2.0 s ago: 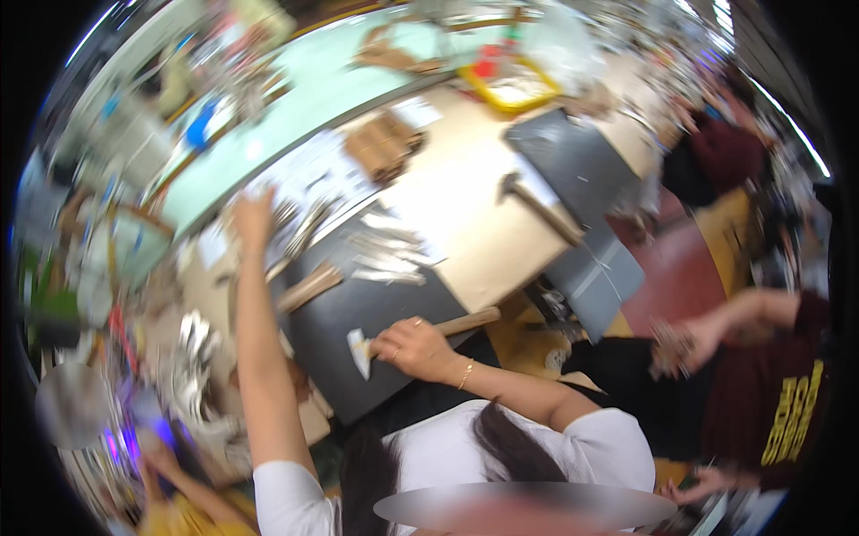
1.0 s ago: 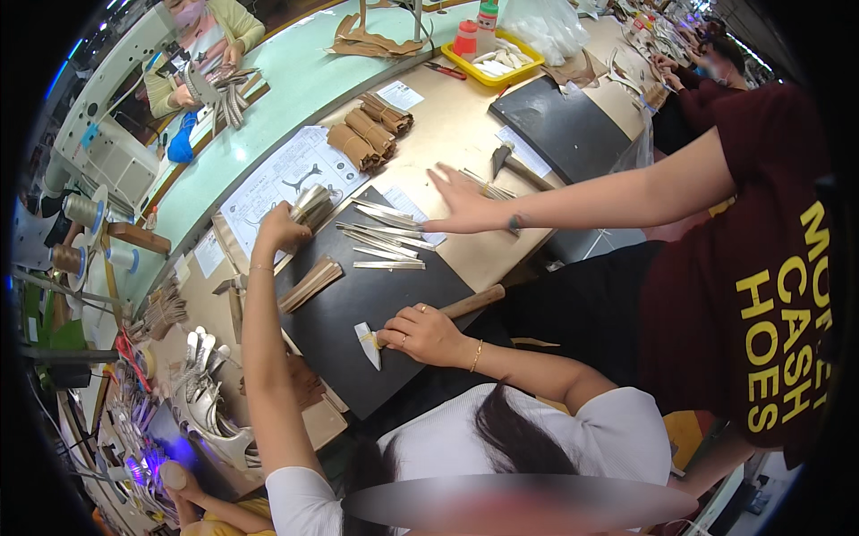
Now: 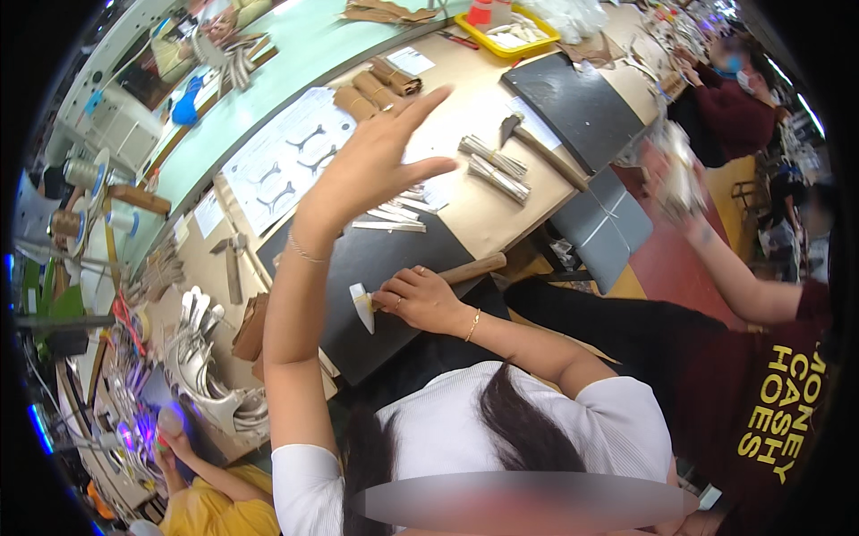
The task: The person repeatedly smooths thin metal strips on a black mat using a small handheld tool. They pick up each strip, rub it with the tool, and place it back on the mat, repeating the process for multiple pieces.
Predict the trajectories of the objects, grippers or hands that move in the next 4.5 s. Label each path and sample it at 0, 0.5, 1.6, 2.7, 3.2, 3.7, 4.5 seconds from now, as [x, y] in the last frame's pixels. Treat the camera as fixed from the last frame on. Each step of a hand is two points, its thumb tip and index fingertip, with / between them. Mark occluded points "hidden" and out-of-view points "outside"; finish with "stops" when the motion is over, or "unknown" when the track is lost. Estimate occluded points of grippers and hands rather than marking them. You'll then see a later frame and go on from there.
wooden-handled hammer with shiny head: [409, 292] [403, 293] [349, 238] [418, 282] [424, 273] [415, 262] [402, 258]
single thin silver and tan strip: hidden hidden [336, 284] [356, 285] [376, 282] [385, 285] [383, 279]
left hand: [443, 168]/[435, 92] [314, 245]/[307, 232] [343, 275]/[335, 268] [353, 287]/[353, 270] [379, 285]/[375, 274] [385, 284]/[386, 267] [389, 287]/[386, 271]
right hand: [386, 306]/[380, 297] [389, 308]/[381, 296] [343, 238]/[335, 224] [398, 293]/[400, 272] [417, 276]/[410, 258] [413, 269]/[401, 248] [404, 263]/[389, 244]

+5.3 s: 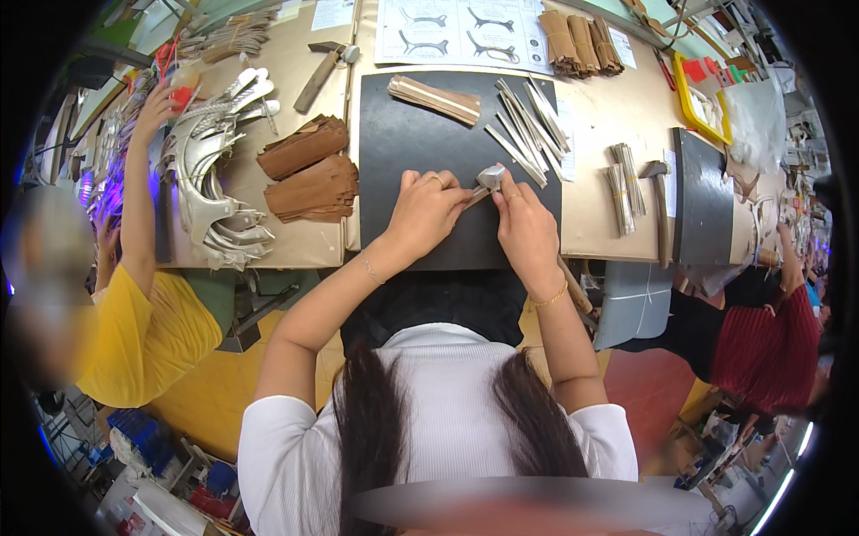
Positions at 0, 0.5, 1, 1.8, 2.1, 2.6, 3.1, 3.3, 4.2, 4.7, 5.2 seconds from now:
wooden-handled hammer with shiny head: [501, 189] [495, 194] [492, 197] [482, 207] [481, 206] [476, 210] [470, 218] [471, 218] [465, 226] [458, 227] [454, 230]
single thin silver and tan strip: [470, 200] [466, 204] [464, 206] [461, 207] [461, 208] [458, 211] [453, 215] [450, 220] [448, 225] [446, 228] [444, 231]
left hand: [463, 205]/[470, 195] [462, 205]/[467, 198] [456, 210]/[463, 201] [448, 220]/[457, 208] [446, 223]/[456, 211] [441, 227]/[451, 215] [438, 232]/[445, 220] [435, 235]/[443, 221] [429, 242]/[437, 227] [426, 246]/[431, 234] [427, 247]/[428, 238]
right hand: [497, 195]/[501, 165] [491, 201]/[494, 170] [488, 206]/[491, 172] [480, 215]/[480, 179] [478, 218]/[479, 182] [473, 221]/[472, 183] [470, 227]/[466, 191] [470, 229]/[466, 192] [464, 236]/[458, 200] [458, 239]/[451, 203] [453, 243]/[444, 208]

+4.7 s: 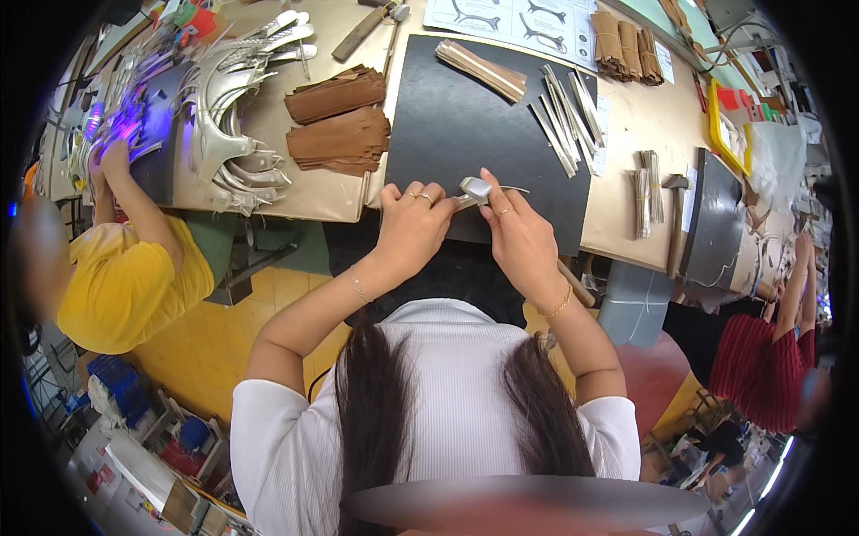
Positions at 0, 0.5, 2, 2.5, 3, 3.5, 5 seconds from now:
wooden-handled hammer with shiny head: [486, 200] [482, 202] [512, 184] [555, 209] [515, 201] [523, 205] [512, 182]
single thin silver and tan strip: [470, 200] [467, 202] [476, 195] [456, 183] [448, 190] [448, 189] [473, 182]
left hand: [446, 215]/[454, 204] [447, 217]/[450, 207] [447, 212]/[448, 206] [479, 189]/[468, 175] [477, 193]/[481, 176] [476, 196]/[486, 186] [478, 185]/[488, 177]
right hand: [483, 212]/[482, 174] [478, 215]/[476, 178] [507, 195]/[507, 156] [547, 215]/[553, 183] [510, 207]/[513, 174] [518, 212]/[523, 179] [510, 189]/[513, 157]

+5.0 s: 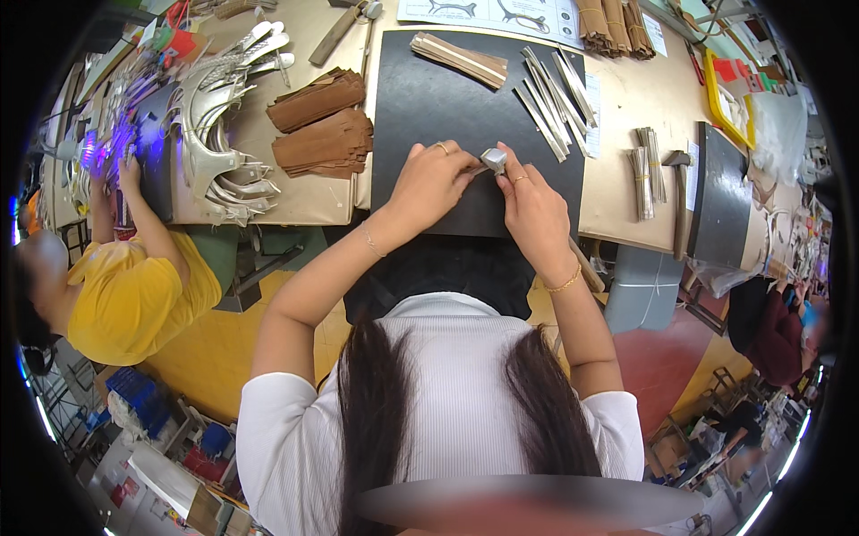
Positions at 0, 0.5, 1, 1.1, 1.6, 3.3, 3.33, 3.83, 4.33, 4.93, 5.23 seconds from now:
left hand: [468, 177]/[478, 168] [461, 179]/[471, 173] [455, 184]/[462, 176] [453, 187]/[463, 178] [449, 193]/[459, 182] [458, 189]/[466, 179] stops
right hand: [501, 178]/[501, 145] [496, 182]/[496, 145] [490, 185]/[489, 147] [489, 185]/[490, 146] [483, 187]/[483, 148] [489, 186]/[489, 145] [487, 186]/[488, 145] [490, 182]/[489, 146] [490, 177]/[489, 138] stops

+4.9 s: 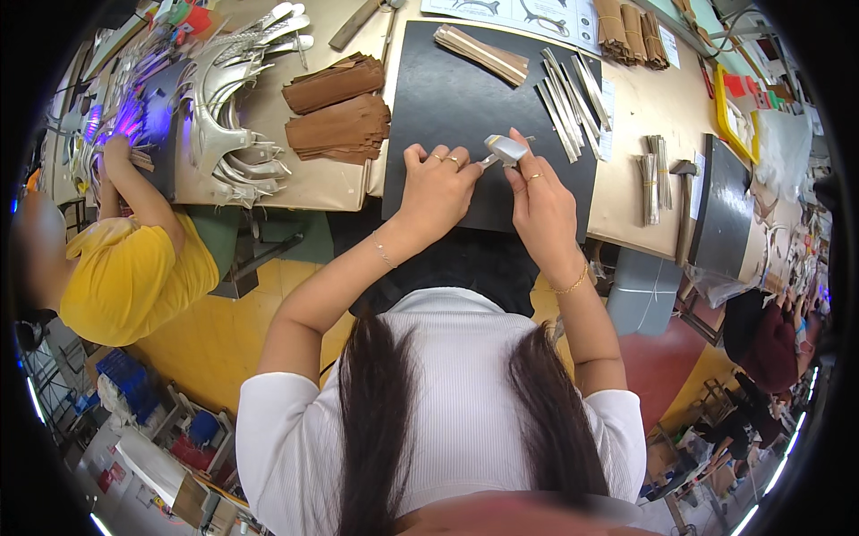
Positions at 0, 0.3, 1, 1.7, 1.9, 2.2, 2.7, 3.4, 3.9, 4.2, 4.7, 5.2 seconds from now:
wooden-handled hammer with shiny head: [513, 161] [518, 158] [502, 165] [501, 171] [497, 170] [494, 177] [500, 171] [491, 179] [487, 183] [487, 184] [482, 184] [510, 170]
left hand: [472, 177]/[476, 171] [470, 177]/[478, 168] [463, 182]/[472, 174] [463, 185]/[467, 178] [462, 184]/[468, 178] [461, 184]/[465, 172] [463, 187]/[462, 183] [460, 187]/[459, 181] [456, 193]/[456, 186] [453, 196]/[458, 185] [454, 206]/[459, 191] [453, 204]/[455, 191]
right hand: [506, 173]/[508, 135] [508, 168]/[511, 130] [499, 173]/[499, 133] [495, 182]/[498, 141] [496, 178]/[495, 140] [491, 187]/[489, 150] [493, 183]/[496, 140] [490, 189]/[488, 150] [484, 194]/[482, 155] [484, 193]/[483, 154] [481, 194]/[475, 154] [498, 182]/[501, 135]

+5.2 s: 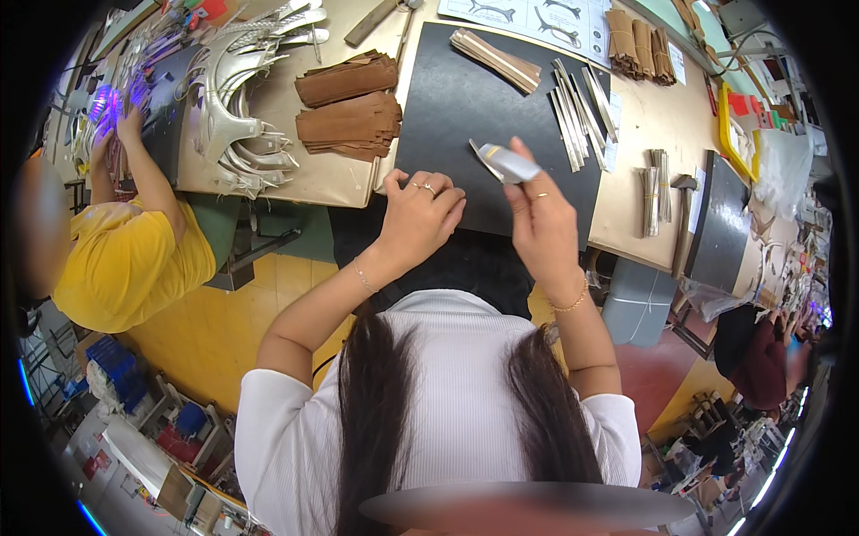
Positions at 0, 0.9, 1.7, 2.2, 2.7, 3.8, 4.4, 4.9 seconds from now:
wooden-handled hammer with shiny head: [518, 176] [496, 136] [553, 202] [542, 196] [549, 193] [540, 191] [536, 187] [527, 182]
left hand: [458, 206]/[461, 193] [488, 208]/[493, 178] [506, 225]/[526, 189] [512, 235]/[531, 196] unknown
right hand: [506, 186]/[512, 140] [488, 146]/[487, 109] [549, 206]/[554, 175] [538, 198]/[541, 163] [542, 201]/[545, 162] [543, 202]/[537, 159] [534, 192]/[533, 153] [527, 190]/[522, 150]

